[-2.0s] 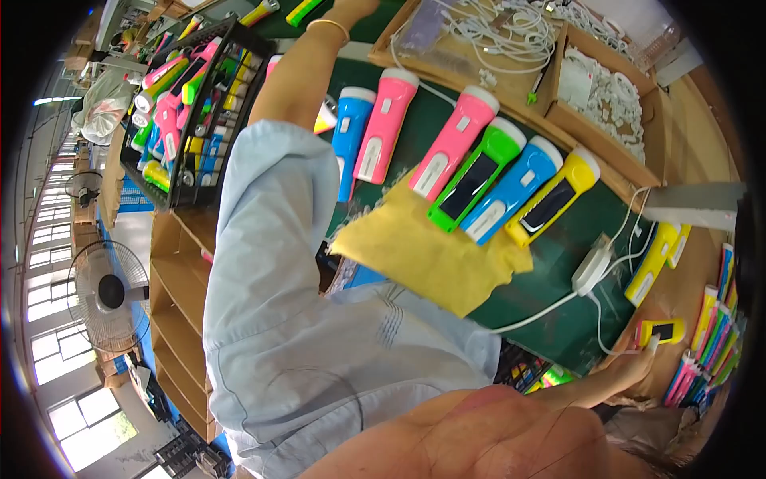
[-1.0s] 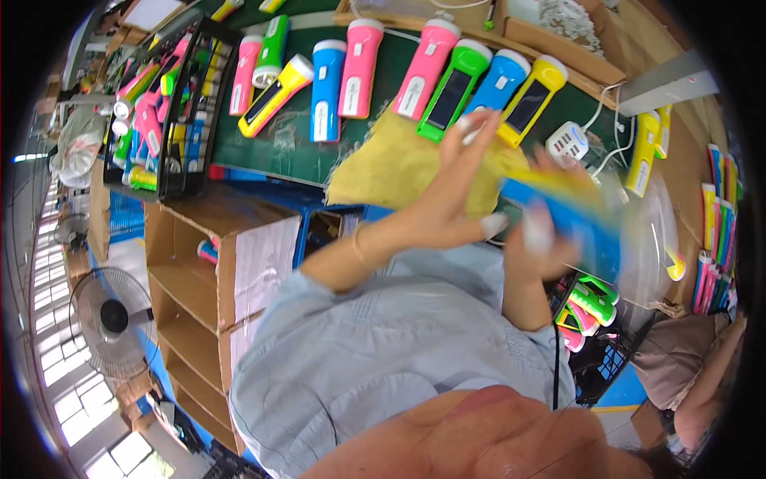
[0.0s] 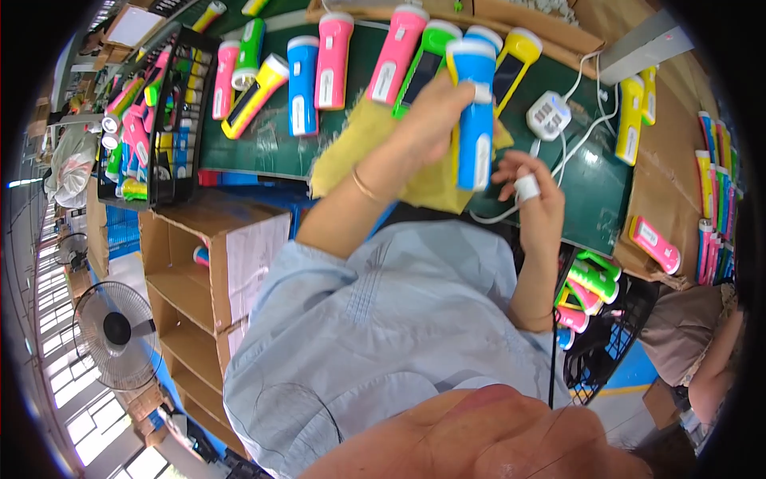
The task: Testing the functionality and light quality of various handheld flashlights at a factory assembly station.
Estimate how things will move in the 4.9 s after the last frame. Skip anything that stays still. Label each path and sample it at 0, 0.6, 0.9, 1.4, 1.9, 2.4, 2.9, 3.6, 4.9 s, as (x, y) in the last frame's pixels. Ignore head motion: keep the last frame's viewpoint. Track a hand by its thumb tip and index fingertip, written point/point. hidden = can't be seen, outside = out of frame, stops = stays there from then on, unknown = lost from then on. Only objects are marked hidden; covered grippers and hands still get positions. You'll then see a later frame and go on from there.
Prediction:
blue and yellow flashlight: (475, 114) (441, 106) (453, 124) (452, 132) (483, 187) (460, 151) (466, 141) (467, 139) (447, 136)
left hand: (482, 90)/(485, 87) (441, 49)/(472, 55) (466, 71)/(471, 76) (404, 57)/(469, 68) (480, 213)/(484, 143) (482, 164)/(469, 109) (485, 166)/(463, 112) (452, 88)/(474, 86) (388, 70)/(463, 98)
right hand: (521, 167)/(509, 152) (506, 130)/(504, 120) (486, 131)/(482, 123) (452, 219)/(471, 178) (498, 183)/(486, 157) (512, 176)/(507, 176) (493, 154)/(498, 154) (480, 164)/(477, 133) (460, 154)/(454, 139)

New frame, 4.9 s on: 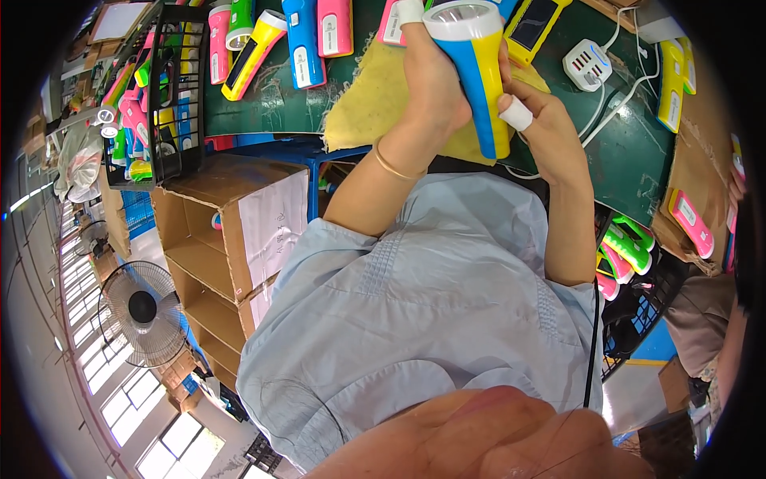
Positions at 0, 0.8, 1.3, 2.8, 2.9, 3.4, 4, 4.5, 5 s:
blue and yellow flashlight: (478, 78) (704, 148) hidden (697, 200) stops
yellow and green flashlight: hidden hidden (671, 179) (479, 24) (490, 41) (473, 55) (468, 75) (513, 124) (483, 105)
white USB charging cable: (522, 176) (646, 163) (519, 166) (537, 182) (536, 182) (597, 119) (602, 130) (538, 179) (532, 180)
white multi-port USB charging hub: (586, 65) (612, 96) (590, 67) stops
left hand: (399, 7)/(493, 37) outside (516, 186)/(548, 109) outside outside outside/(488, 0) (418, 27)/(483, 23) (512, 156)/(505, 75) (515, 115)/(488, 72)
right hand: (492, 100)/(484, 83) (699, 167)/(709, 165) (653, 181)/(661, 126) (558, 85)/(553, 73) (545, 71)/(544, 61) (486, 167)/(482, 123) (477, 174)/(493, 103) (552, 118)/(542, 101) (547, 120)/(540, 129)

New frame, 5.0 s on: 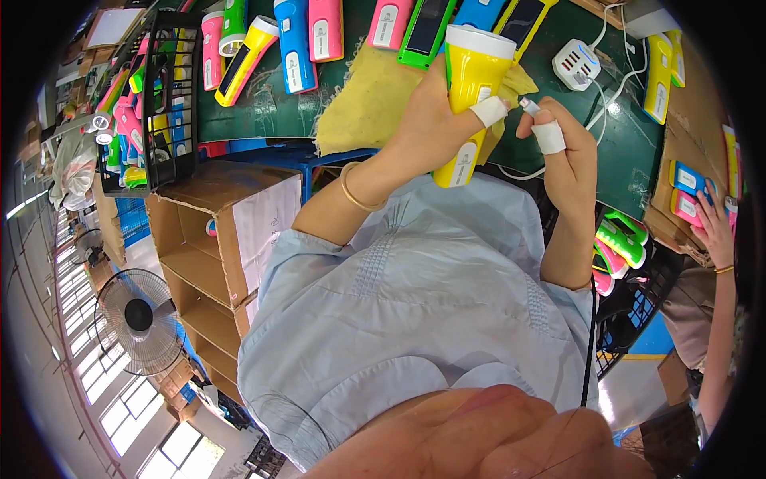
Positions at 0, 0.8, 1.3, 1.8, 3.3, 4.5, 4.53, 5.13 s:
yellow and green flashlight: (472, 105) (479, 86) (456, 69) (491, 84) (697, 160) (694, 176) stops
yellow flashlight with pink solar-panel side: hidden hidden hidden hidden hidden (475, 78) (480, 79) (490, 37)
white USB charging cable: (522, 177) (518, 176) (529, 177) (518, 176) (641, 149) (515, 177) (517, 178) (526, 177)
white multi-port USB charging hub: (576, 65) (576, 65) (576, 65) (576, 65) (585, 86) (579, 65) stops
left hand: (503, 114)/(475, 73) (508, 109)/(472, 59) (481, 34)/(456, 17) (455, 16)/(503, 27) outside (497, 59)/(498, 50) (498, 56)/(500, 49) (503, 8)/outside
right hand: (535, 118)/(528, 127) (514, 101)/(515, 100) (582, 121)/(564, 84) (493, 97)/(476, 77) (699, 166)/(695, 154) (518, 125)/(520, 97) (523, 126)/(523, 99) (558, 118)/(539, 96)

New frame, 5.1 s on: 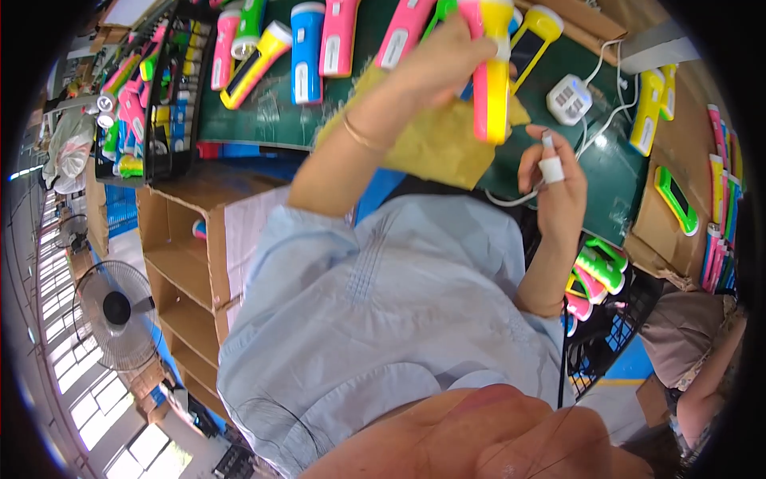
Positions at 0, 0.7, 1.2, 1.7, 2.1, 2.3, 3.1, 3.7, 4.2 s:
yellow flashlight with pink solar-panel side: (491, 69) (471, 97) (475, 102) (479, 99) (513, 173) (503, 132) (483, 117) (471, 98) (484, 100)
white USB charging cable: (511, 202) (506, 200) (553, 169) (565, 173) (574, 167) (510, 203) (503, 200) (518, 197) (560, 178)
left hand: (507, 44)/(491, 19) (480, 47)/(494, 47) (436, 34)/(484, 52) (431, 46)/(479, 54) (495, 188)/(512, 135) (486, 170)/(492, 105) (497, 145)/(476, 86) (488, 97)/(477, 66) (456, 75)/(478, 57)
right hand: (546, 148)/(530, 127) (512, 112)/(506, 97) (480, 201)/(469, 176) (470, 196)/(487, 156) (504, 150)/(508, 119) (535, 152)/(528, 149) (508, 131)/(515, 136) (571, 162)/(572, 133) (471, 153)/(503, 131)

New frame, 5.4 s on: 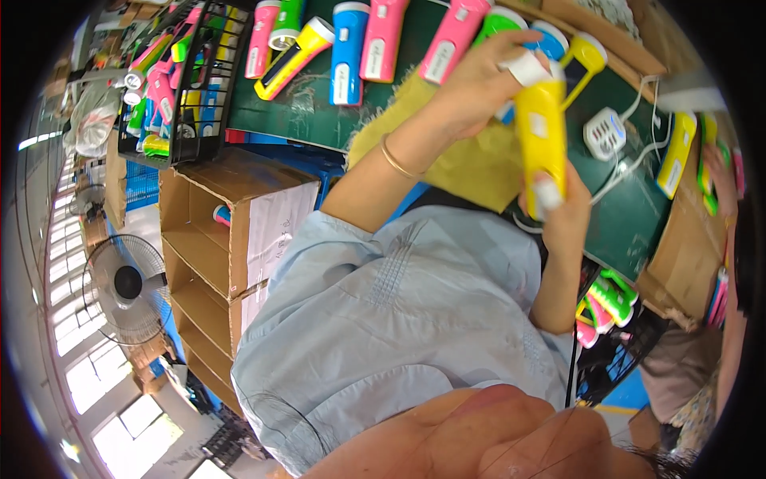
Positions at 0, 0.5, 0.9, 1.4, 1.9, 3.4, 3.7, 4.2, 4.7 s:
yellow flashlight with pink solar-panel side: (542, 138) (700, 238) (681, 287) stops
green and pink flashlight: hidden hidden (560, 85) (513, 149) (527, 127) (497, 129) (520, 208) (510, 158) (516, 148)
white USB charging cable: (527, 228) (641, 235) (527, 226) (586, 202) (530, 233) (577, 213) (584, 204) (531, 232) (526, 228)
white multi-port USB charging hub: (604, 133) (617, 167) (606, 137) stops
left hand: (539, 60)/(535, 38) outside (511, 58)/(528, 99) (532, 126)/(540, 130) (544, 82)/(558, 103) (461, 48)/(523, 64) (514, 224)/(543, 174) (522, 190)/(518, 117) (528, 173)/(515, 110)
right hand: (543, 170)/(547, 158) (689, 245)/(698, 252) (582, 135)/(562, 106) (519, 186)/(524, 162) (561, 188)/(561, 168) (496, 236)/(504, 210) (504, 193)/(524, 153) (548, 193)/(547, 193) (536, 165)/(546, 176)

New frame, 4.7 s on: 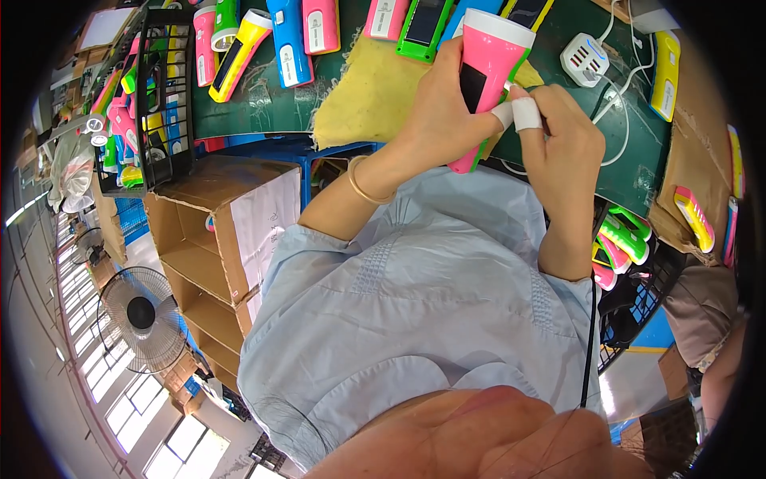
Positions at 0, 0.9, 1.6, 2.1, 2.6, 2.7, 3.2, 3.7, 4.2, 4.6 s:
green and pink flashlight: (487, 86) (493, 72) (485, 57) (493, 76) (504, 87) (505, 87) (505, 90) (624, 98) (682, 130) (693, 154)
white USB charging cable: (515, 171) (519, 173) (591, 142) (526, 174) (576, 126) (580, 118) (573, 122) (600, 131) (629, 143) (618, 144)
left hand: (506, 111)/(476, 46) outside outside/(468, 1) (432, 4)/(507, 35) outside/(530, 35) (464, 1)/(531, 39) (448, 5)/(520, 31) (499, 31)/(531, 46) (522, 53)/(537, 63) unknown
right hand: (512, 100)/(526, 110) (497, 87)/(482, 62) (491, 98)/(517, 67) (504, 88)/(488, 80) (504, 107)/(493, 92) (503, 110)/(497, 99) (505, 146)/(504, 117) (627, 146)/(603, 121) (688, 170)/(657, 130) (687, 165)/(674, 144)

